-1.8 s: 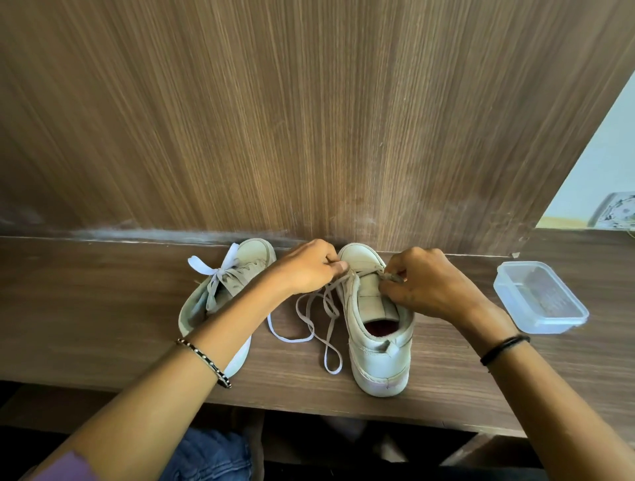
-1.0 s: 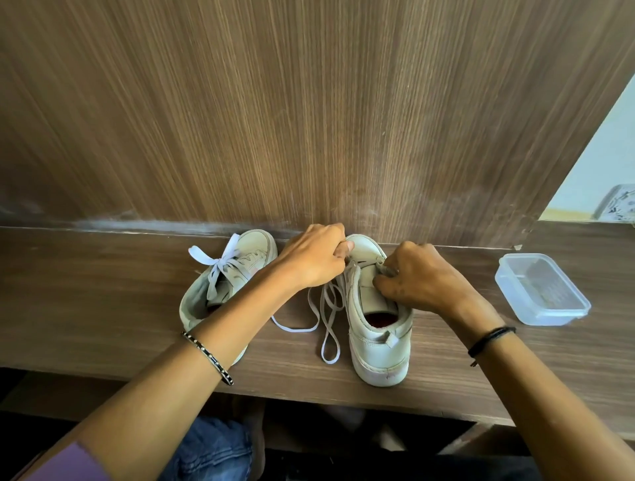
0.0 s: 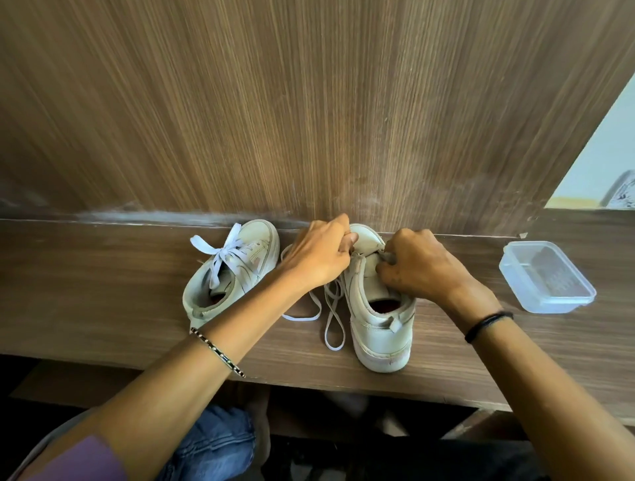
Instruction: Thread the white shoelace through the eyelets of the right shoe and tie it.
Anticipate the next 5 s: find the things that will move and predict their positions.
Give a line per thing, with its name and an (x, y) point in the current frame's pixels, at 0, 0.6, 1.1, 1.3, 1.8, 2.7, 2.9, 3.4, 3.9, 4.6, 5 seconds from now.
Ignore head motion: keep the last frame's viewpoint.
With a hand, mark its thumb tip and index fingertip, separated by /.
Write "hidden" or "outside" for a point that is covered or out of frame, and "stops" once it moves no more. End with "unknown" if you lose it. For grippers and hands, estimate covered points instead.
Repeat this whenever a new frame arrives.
white shoelace: (335, 286) (336, 263) (332, 262) (322, 250) (326, 251) (322, 260) (332, 265) (332, 259) (328, 264) (370, 247) (376, 250)
left hand: (349, 233)/(344, 241) (347, 223)/(336, 241) (377, 183)/(359, 208) (351, 152)/(335, 176) (346, 140)/(353, 160) (300, 169)/(300, 186) (338, 194)/(348, 171) (372, 201)/(361, 222) (385, 214)/(393, 210) (370, 242)/(373, 247) (378, 255)/(379, 252)
right hand: (384, 262)/(400, 264) (384, 263)/(402, 270) (342, 218)/(347, 206) (386, 179)/(373, 193) (359, 234)/(371, 208) (376, 187)/(373, 215) (376, 195)/(361, 210) (381, 197)/(377, 221) (378, 215)/(378, 216) (391, 252)/(389, 250) (393, 254)/(389, 248)

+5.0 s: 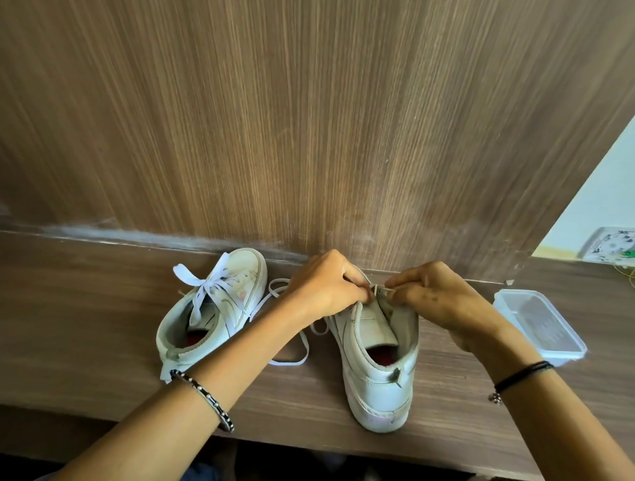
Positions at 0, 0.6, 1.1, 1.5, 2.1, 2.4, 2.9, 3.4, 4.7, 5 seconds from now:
white shoelace: (371, 291) (372, 291) (369, 291) (371, 290) (378, 291) (396, 298) (379, 302) (369, 292) (368, 292) (354, 290)
white sneaker: (378, 353) (377, 354) (378, 354) (377, 353) (379, 355) (382, 357) (383, 360) (355, 345) stops
left hand: (373, 296)/(374, 293) (369, 295)/(339, 299) (364, 296)/(339, 298) (364, 292)/(342, 300) (377, 290)/(370, 279) (382, 298)/(351, 269) (366, 321)/(350, 330) (336, 308)/(334, 302) (356, 287)/(316, 311) (342, 279)/(347, 277)
right hand: (388, 296)/(384, 288) (390, 295)/(383, 287) (393, 293)/(383, 286) (387, 293)/(378, 287) (398, 274)/(397, 288) (465, 231)/(460, 242) (393, 281)/(415, 310) (391, 273)/(403, 300) (377, 293)/(368, 291) (384, 298)/(366, 287)

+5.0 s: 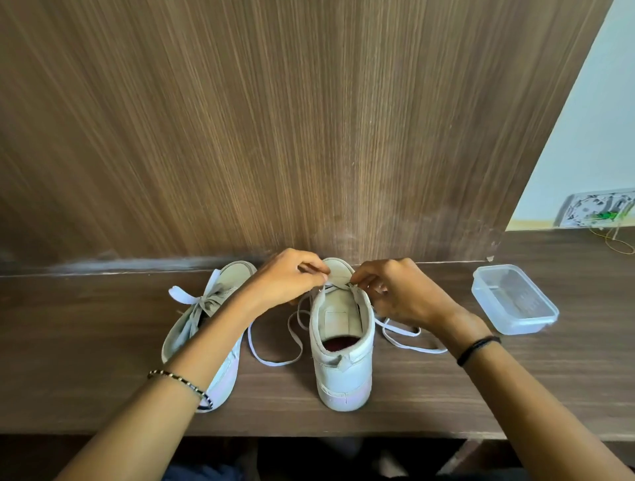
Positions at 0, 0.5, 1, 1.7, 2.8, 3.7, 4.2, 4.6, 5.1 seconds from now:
left hand: (326, 279)/(331, 276) (340, 281)/(340, 279) (345, 282)/(346, 282) (340, 284)/(343, 288) (321, 282)/(310, 298) (324, 281)/(312, 291) (318, 283)/(319, 288) (320, 274)/(314, 287) (334, 273)/(331, 284)
right hand: (367, 291)/(350, 283) (363, 281)/(353, 280) (361, 287)/(366, 297) (363, 296)/(348, 280) (356, 292)/(358, 298) (357, 285)/(373, 299) (385, 288)/(382, 275) (363, 272)/(369, 285) (335, 271)/(345, 284)

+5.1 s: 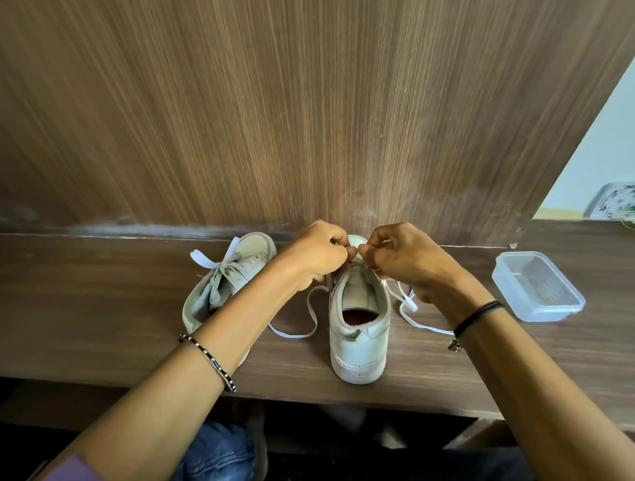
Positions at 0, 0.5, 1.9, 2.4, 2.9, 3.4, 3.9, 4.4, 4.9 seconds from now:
white shoelace: (357, 256) (368, 251) (321, 264) (353, 252) (338, 263) (333, 264) (349, 261) (340, 262) (336, 264)
left hand: (354, 248)/(351, 258) (361, 236)/(383, 227) (301, 188)/(308, 212) (357, 239)/(352, 255) (374, 223)/(369, 242) (349, 230)/(349, 230) (338, 272)/(328, 276) (323, 268)/(324, 274) (327, 270)/(323, 273)
right hand: (356, 246)/(365, 260) (366, 207)/(382, 240) (425, 203)/(437, 246) (409, 219)/(393, 211) (388, 214)/(383, 201) (357, 236)/(347, 230) (366, 251)/(356, 252) (358, 254)/(352, 254) (343, 272)/(343, 272)

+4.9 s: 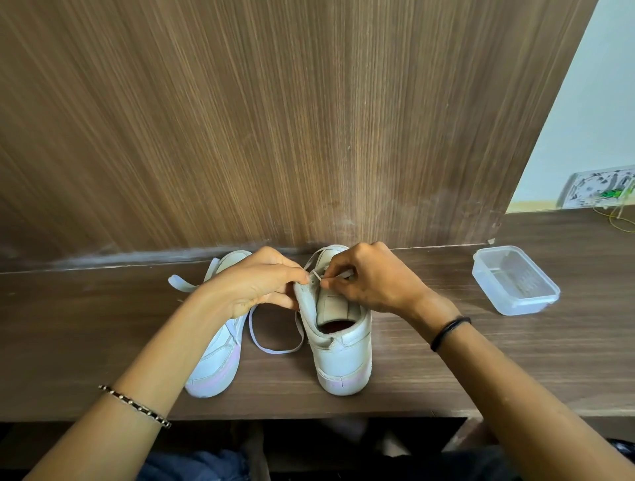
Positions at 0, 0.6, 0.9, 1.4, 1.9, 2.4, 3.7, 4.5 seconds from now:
white shoelace: (316, 276) (318, 279) (308, 275) (300, 276) (303, 271) (303, 292) (295, 303) (302, 300)
left hand: (307, 283)/(305, 286) (312, 281)/(313, 290) (304, 287)/(313, 289) (242, 207)/(243, 210) (267, 188)/(277, 214) (306, 282)/(301, 291) (302, 284)/(316, 275) (316, 275)/(311, 284)
right hand: (323, 283)/(323, 283) (327, 277)/(326, 276) (322, 278)/(321, 274) (337, 287)/(355, 254) (341, 285)/(359, 283) (342, 284)/(359, 282) (343, 277)/(332, 255) (325, 279)/(328, 288)

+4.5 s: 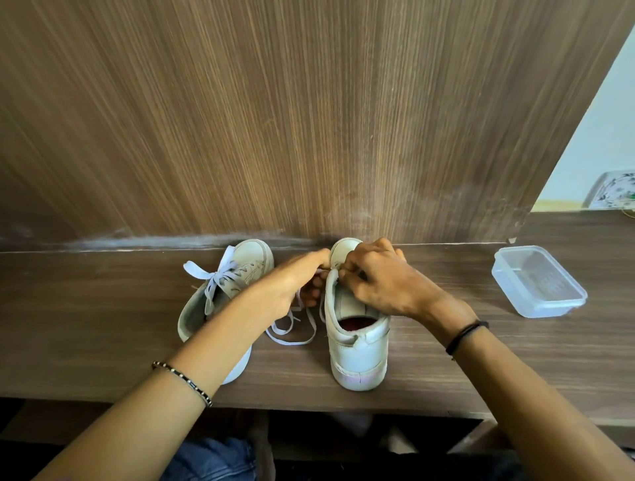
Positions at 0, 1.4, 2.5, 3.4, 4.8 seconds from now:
white shoelace: (317, 293) (313, 297) (317, 295) (322, 282) (310, 276)
left hand: (332, 267)/(327, 277) (334, 260)/(327, 270) (332, 267)/(319, 286) (332, 268)/(325, 278) (322, 208)/(320, 238)
right hand: (341, 272)/(344, 281) (360, 283)/(368, 253) (351, 270)/(346, 261) (361, 272)/(364, 255) (330, 255)/(329, 224)

